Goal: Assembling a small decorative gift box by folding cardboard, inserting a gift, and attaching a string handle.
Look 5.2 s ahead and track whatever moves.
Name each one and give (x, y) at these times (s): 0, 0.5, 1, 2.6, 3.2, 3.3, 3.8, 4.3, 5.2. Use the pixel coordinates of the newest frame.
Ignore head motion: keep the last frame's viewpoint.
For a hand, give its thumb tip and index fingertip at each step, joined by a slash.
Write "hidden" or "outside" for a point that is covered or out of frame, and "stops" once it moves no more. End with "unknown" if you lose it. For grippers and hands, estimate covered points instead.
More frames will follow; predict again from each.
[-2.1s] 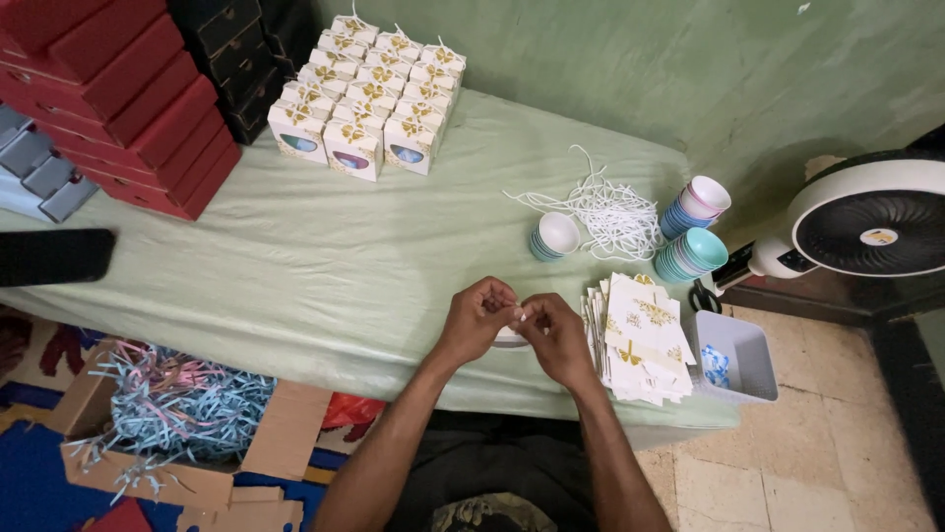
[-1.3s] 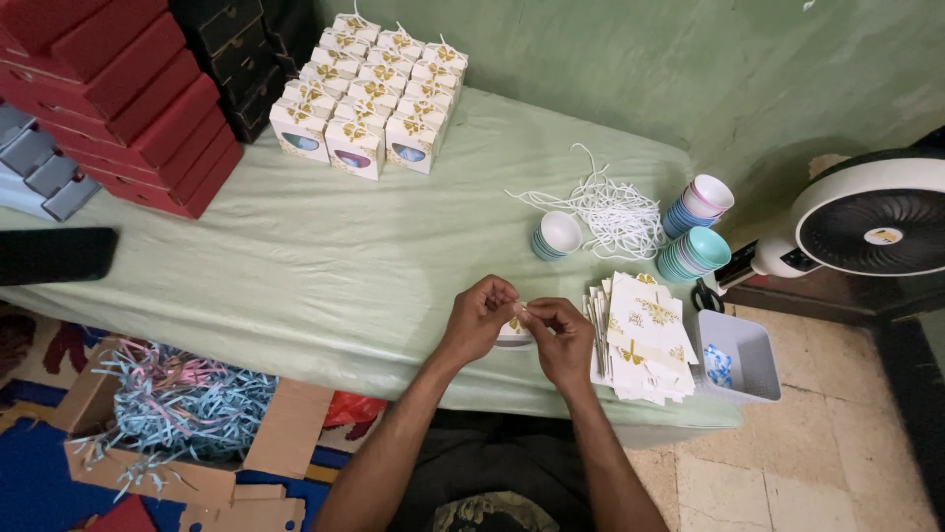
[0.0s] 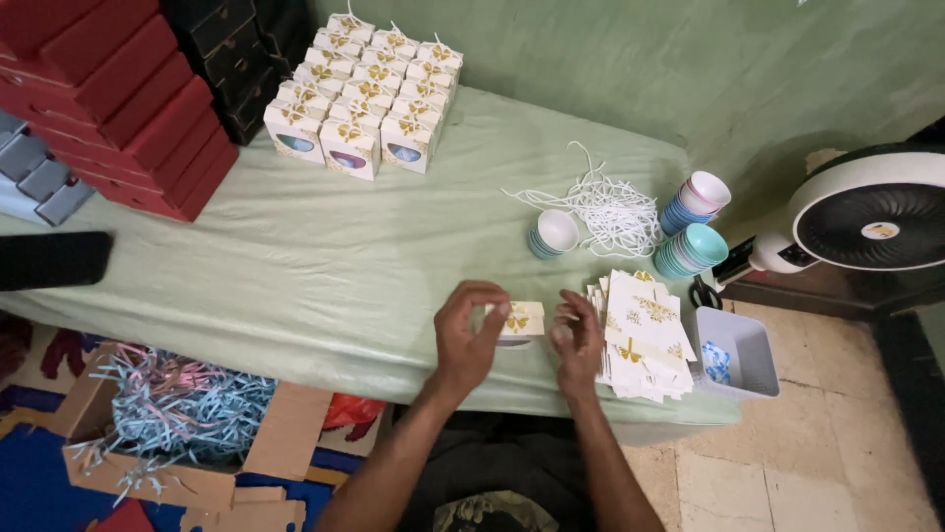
white and gold gift box with purple window: (518, 322) (516, 318) (514, 315) (511, 319) (515, 313) (509, 312) (442, 242) (400, 185) (401, 176)
left hand: (508, 304)/(505, 302) (576, 502)/(601, 481) outside/(542, 501) (651, 383)/(613, 298) (542, 340)/(504, 284) (529, 337)/(495, 281) (461, 274)/(404, 223) (427, 214)/(364, 179) (438, 230)/(413, 204)
right hand: (552, 326)/(566, 291) (502, 348)/(546, 290) (502, 343)/(544, 291) (560, 375)/(510, 339) (507, 339)/(529, 308) (505, 340)/(527, 302) (501, 340)/(527, 301) (505, 336)/(523, 308) (504, 335)/(516, 316)

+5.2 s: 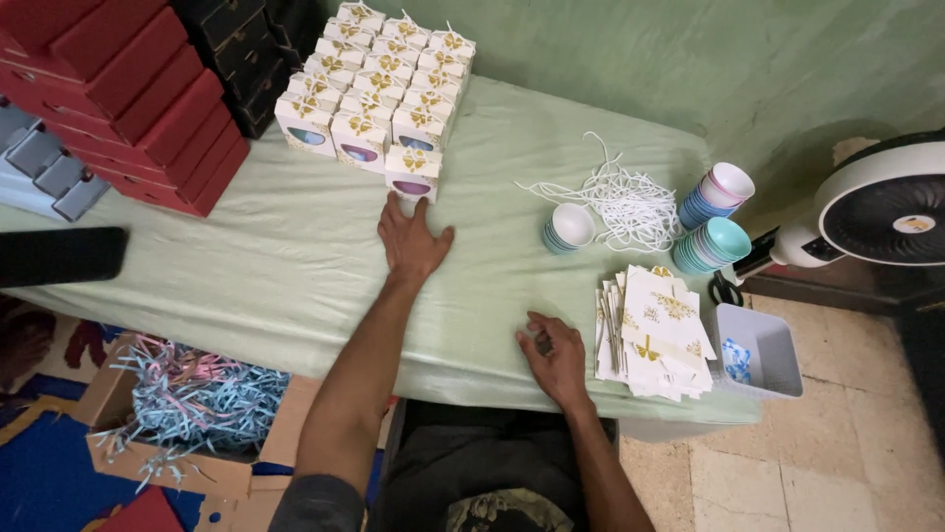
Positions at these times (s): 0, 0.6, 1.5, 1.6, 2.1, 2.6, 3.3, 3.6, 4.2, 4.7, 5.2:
left hand: (450, 227)/(424, 201) (456, 225)/(423, 194) (468, 225)/(434, 183) (464, 224)/(432, 185) (431, 204)/(378, 162) (427, 217)/(384, 169) (447, 242)/(434, 198) (448, 242)/(429, 195) (426, 209)/(391, 174) (435, 229)/(392, 187) (510, 304)/(485, 270)

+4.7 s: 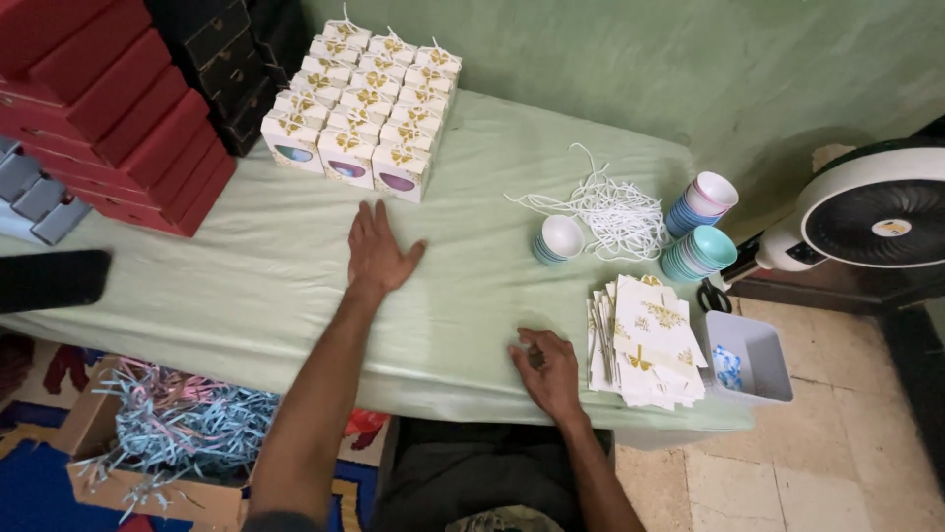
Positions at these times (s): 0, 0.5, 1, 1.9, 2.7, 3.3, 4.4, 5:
white and gold foldable cardboard box blank: (656, 331) (656, 331) (656, 331) (656, 331) (645, 329) (592, 326) (555, 327) (551, 318)
left hand: (424, 244)/(380, 203) (502, 318)/(476, 283) (518, 325)/(497, 294) (513, 326)/(494, 299) (542, 332)/(524, 301) (570, 342)/(558, 308) (552, 348)/(539, 295) (556, 359)/(532, 294)
right hand: (511, 348)/(519, 332) (510, 346)/(519, 332) (580, 329)/(583, 309) (734, 363)/(751, 356) (618, 330)/(669, 308) (623, 332)/(664, 304) (565, 338)/(566, 306) (561, 342)/(557, 306)

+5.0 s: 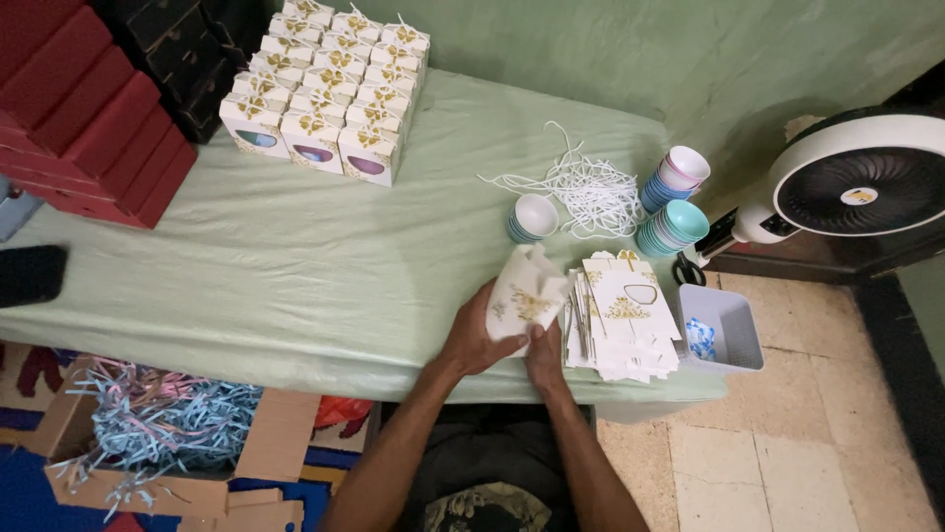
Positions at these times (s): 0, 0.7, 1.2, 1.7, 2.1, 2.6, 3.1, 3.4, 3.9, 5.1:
white and gold foldable cardboard box blank: (527, 299) (525, 302) (526, 302) (524, 298) (523, 293) (505, 287) (527, 291) (513, 293) (482, 302) (482, 296)
left hand: (531, 339)/(508, 274) (527, 340)/(503, 275) (525, 335)/(509, 271) (521, 331)/(509, 273) (516, 331)/(496, 268) (507, 328)/(475, 267) (517, 333)/(494, 266) (501, 338)/(483, 270) (477, 345)/(450, 274) (479, 347)/(459, 281)
right hand: (537, 322)/(534, 286) (523, 328)/(530, 292) (547, 325)/(531, 291) (541, 317)/(534, 286) (535, 314)/(531, 283) (525, 314)/(522, 283) (533, 314)/(532, 303) (514, 311)/(509, 299) (503, 320)/(494, 303) (499, 326)/(496, 309)

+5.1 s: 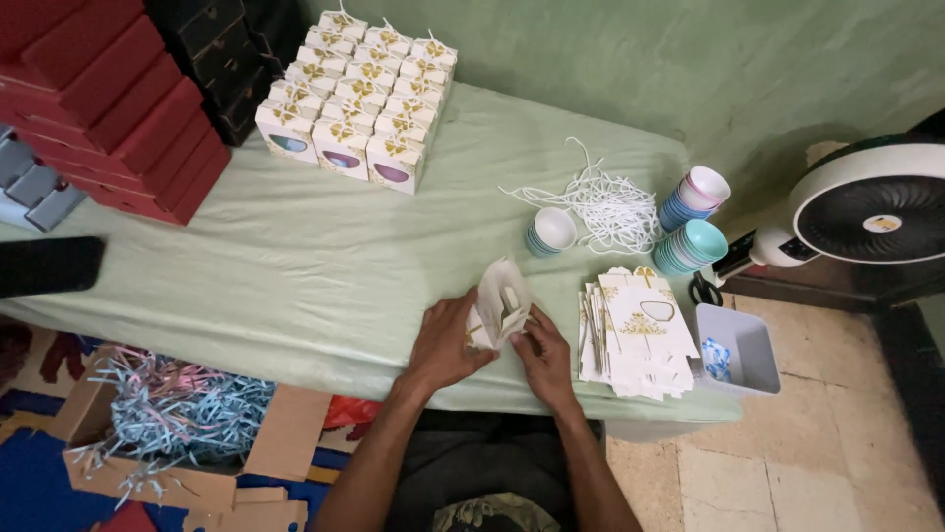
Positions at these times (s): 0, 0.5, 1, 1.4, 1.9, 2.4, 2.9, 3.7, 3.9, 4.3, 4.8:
white and gold foldable cardboard box blank: (499, 306) (497, 308) (501, 312) (504, 311) (510, 306) (505, 315) (515, 314) (528, 329) (529, 325) (534, 325) (523, 321)
left hand: (495, 356)/(477, 289) (493, 353)/(473, 291) (498, 351)/(476, 302) (502, 358)/(475, 273) (528, 347)/(488, 269) (506, 320)/(485, 269) (521, 338)/(499, 277) (526, 370)/(515, 287) (528, 365)/(520, 289) (518, 349)/(509, 288) (521, 301)/(523, 276)
right hand: (514, 336)/(512, 319) (509, 338)/(506, 309) (491, 347)/(519, 328) (495, 344)/(521, 323) (494, 343)/(518, 338) (506, 352)/(513, 330) (512, 328)/(542, 290) (501, 364)/(563, 303) (511, 357)/(566, 304) (527, 352)/(560, 299) (517, 356)/(548, 300)

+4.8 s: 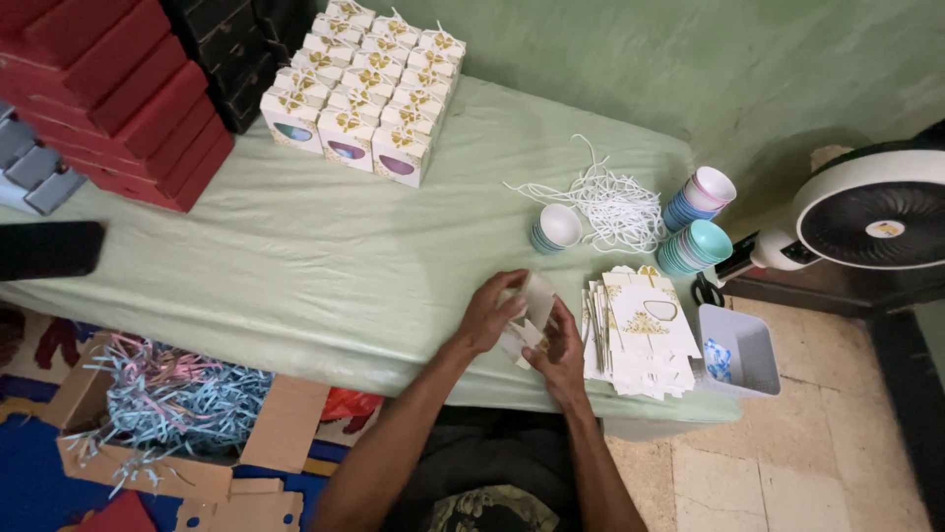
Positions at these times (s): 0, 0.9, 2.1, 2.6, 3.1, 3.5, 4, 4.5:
left hand: (525, 296)/(527, 271) (530, 309)/(514, 292) stops
right hand: (519, 351)/(551, 295) (524, 356)/(569, 299) (529, 342)/(532, 335) (525, 303)/(535, 287) (541, 321)/(540, 315) (543, 327)/(547, 321) (537, 321)/(540, 317) (539, 324)/(543, 324)

